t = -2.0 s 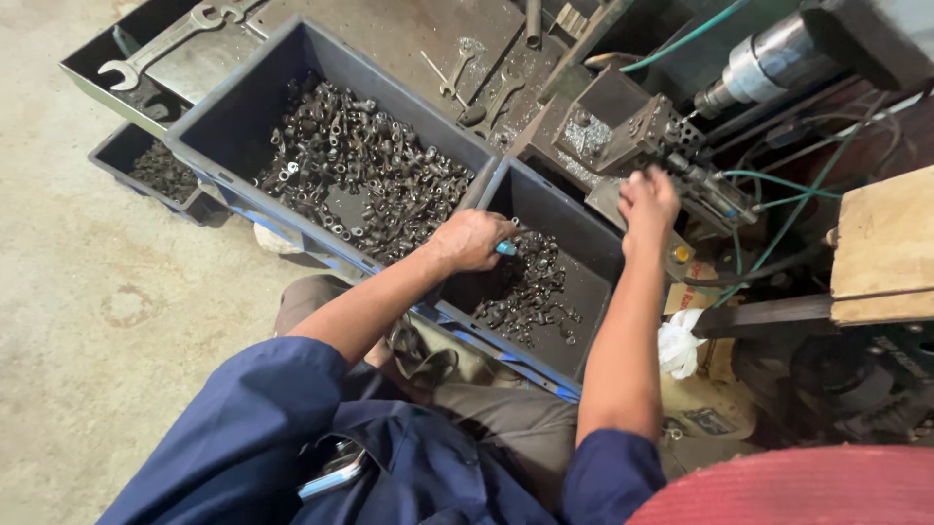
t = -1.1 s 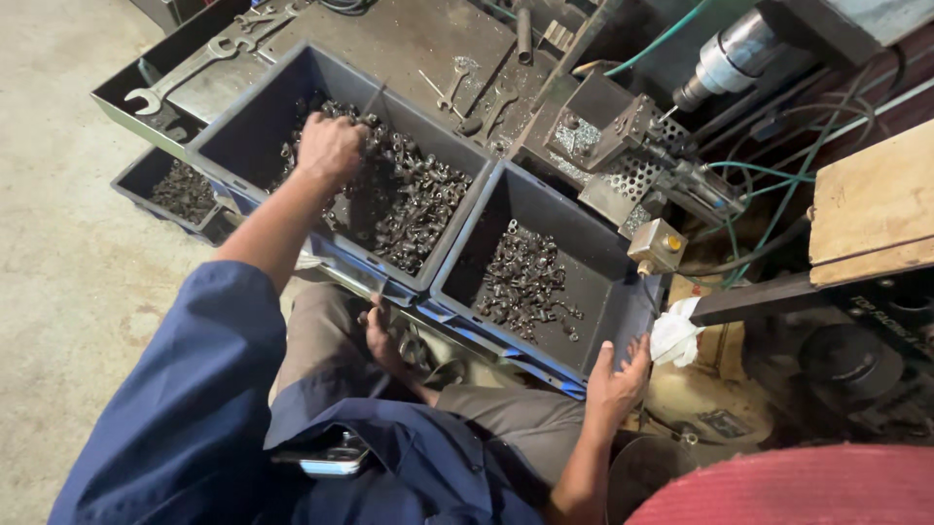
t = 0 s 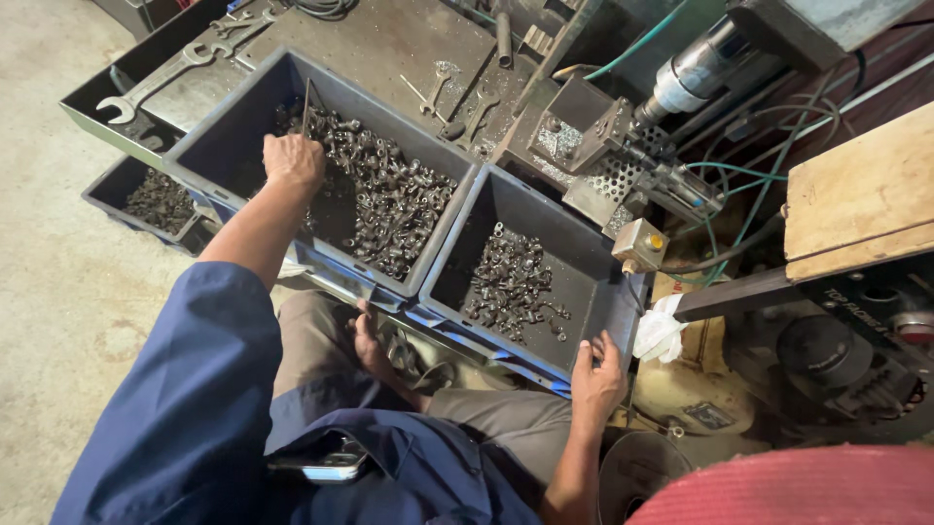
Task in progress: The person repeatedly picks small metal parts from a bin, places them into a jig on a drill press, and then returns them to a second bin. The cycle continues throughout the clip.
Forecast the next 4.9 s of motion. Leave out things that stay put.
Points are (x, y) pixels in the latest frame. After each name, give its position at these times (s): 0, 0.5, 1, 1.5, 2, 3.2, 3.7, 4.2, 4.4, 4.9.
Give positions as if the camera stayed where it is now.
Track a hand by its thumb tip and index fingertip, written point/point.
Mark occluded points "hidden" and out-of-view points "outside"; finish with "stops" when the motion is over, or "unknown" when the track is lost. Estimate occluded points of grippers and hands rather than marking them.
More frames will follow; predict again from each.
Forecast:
thin file with blue handle: (306, 117) (311, 132) (508, 240) (490, 232) (488, 233) (617, 148) (485, 249) stops
small metal rocker part: hidden hidden (523, 289) (602, 322) (620, 343) (614, 337) (608, 258) (624, 163) (620, 158) hidden
left hand: (309, 153)/(307, 160) (325, 164)/(318, 157) (516, 290)/(517, 277) (484, 279)/(485, 270) (465, 267)/(486, 227) (601, 157)/(601, 151) (476, 258)/(489, 246) stops
right hand: (586, 344)/(604, 332) (591, 338)/(607, 325) (515, 305)/(526, 281) (594, 329)/(607, 319) (624, 350)/(635, 346) (612, 351)/(619, 346) (614, 269)/(619, 261) (638, 153)/(637, 154) (628, 148)/(632, 144) (638, 250)/(662, 233)

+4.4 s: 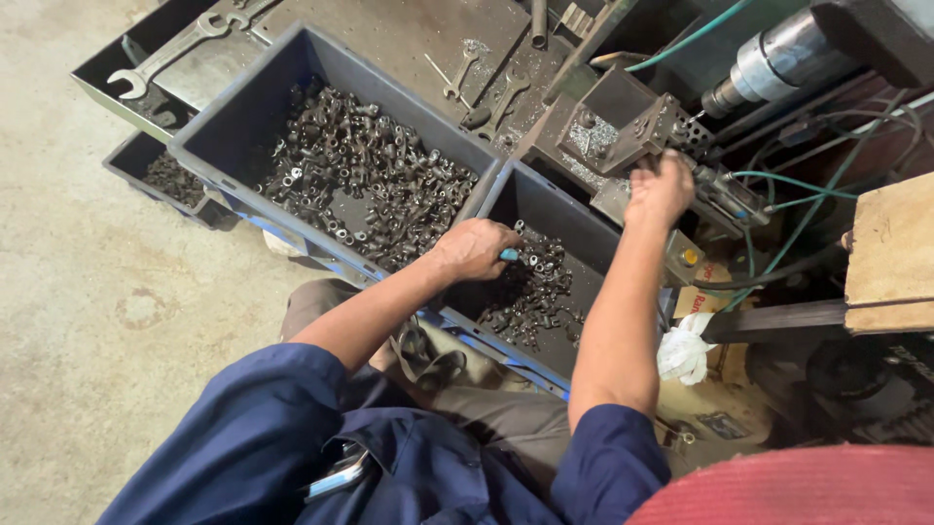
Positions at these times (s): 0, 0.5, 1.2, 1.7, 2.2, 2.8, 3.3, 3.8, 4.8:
thin file with blue handle: (515, 251) (513, 245) (337, 89) (307, 117) (308, 120) (341, 111) (501, 230) (530, 275) (653, 145)
small metal rocker part: hidden hidden hidden hidden hidden hidden (519, 295) (577, 316) (631, 338)
left hand: (501, 262)/(516, 247) (500, 255)/(517, 241) (325, 127)/(328, 125) (313, 149)/(308, 151) (313, 159)/(308, 158) (357, 165)/(345, 154) (519, 278)/(518, 269) (490, 327)/(511, 304) (644, 127)/(633, 131)
right hand: (670, 145)/(674, 140) (669, 256)/(698, 239) (588, 341)/(616, 325) (607, 346)/(654, 340) (599, 340)/(632, 329) (575, 319)/(591, 299) (533, 301)/(520, 284) (572, 320)/(578, 315) (632, 351)/(639, 349)

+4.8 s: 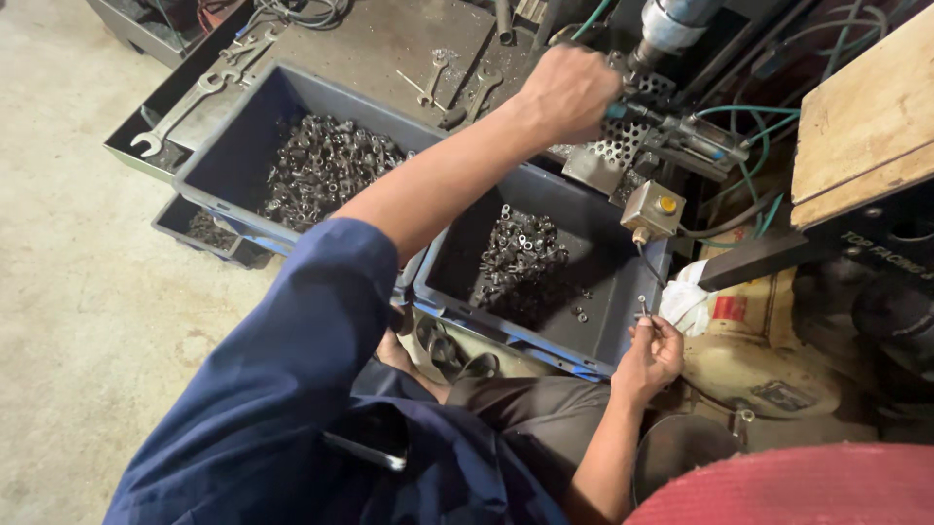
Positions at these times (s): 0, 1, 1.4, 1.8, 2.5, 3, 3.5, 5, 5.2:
thin file with blue handle: (613, 105) (497, 232) (499, 233) (500, 230) (503, 230) (506, 223) (472, 167) (342, 175) (344, 177)
small metal rocker part: (644, 308) (630, 168) (642, 124) hidden hidden hidden hidden hidden hidden
left hand: (599, 90)/(590, 95) (490, 242)/(503, 225) (492, 244)/(505, 227) (495, 243)/(507, 227) (492, 242)/(503, 225) (493, 235)/(509, 215) (472, 188)/(477, 169) (348, 206)/(344, 205) (351, 204)/(346, 202)
right hand: (646, 321)/(654, 318) (640, 173)/(646, 166) (657, 109)/(658, 111) (635, 118)/(643, 103) (659, 214)/(683, 191) (612, 240)/(644, 209) (586, 296)/(606, 277) (583, 303)/(606, 288) (580, 302)/(601, 286)

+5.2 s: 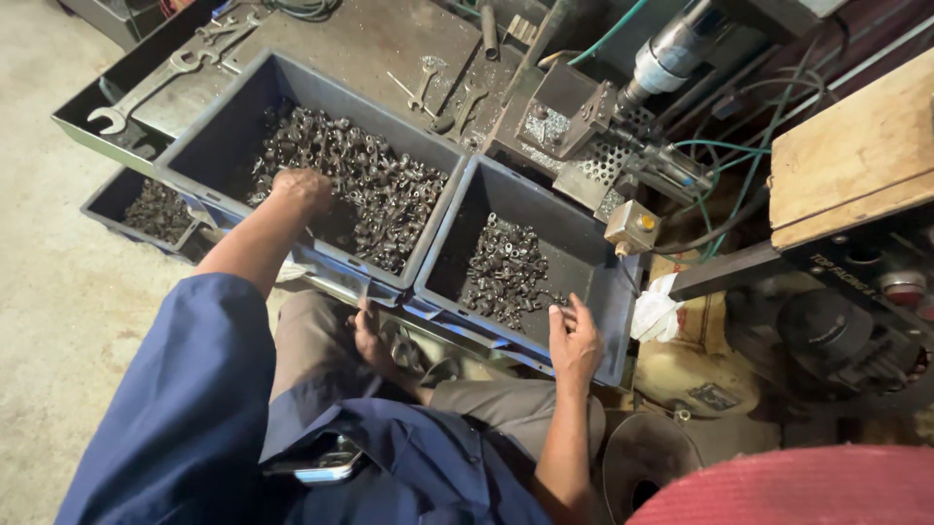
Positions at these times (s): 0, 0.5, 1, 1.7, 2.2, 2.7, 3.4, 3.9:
thin file with blue handle: (321, 175) (404, 170) (507, 241) (597, 130) (549, 134) (483, 245) stops
small metal rocker part: hidden (424, 209) (539, 299) (608, 321) (604, 313) (597, 190) (609, 146) hidden
left hand: (327, 203)/(321, 200) (418, 228)/(411, 204) (490, 299)/(514, 265) (579, 118)/(572, 121) (551, 152)/(552, 147) (476, 252)/(487, 238) (476, 256)/(489, 240) (474, 251)/(495, 233)
right hand: (554, 309)/(572, 295) (527, 297)/(539, 275) (555, 301)/(554, 294) (614, 331)/(622, 330) (609, 326)/(615, 319) (608, 189)/(613, 184) (619, 137)/(623, 127) (613, 181)/(631, 161)

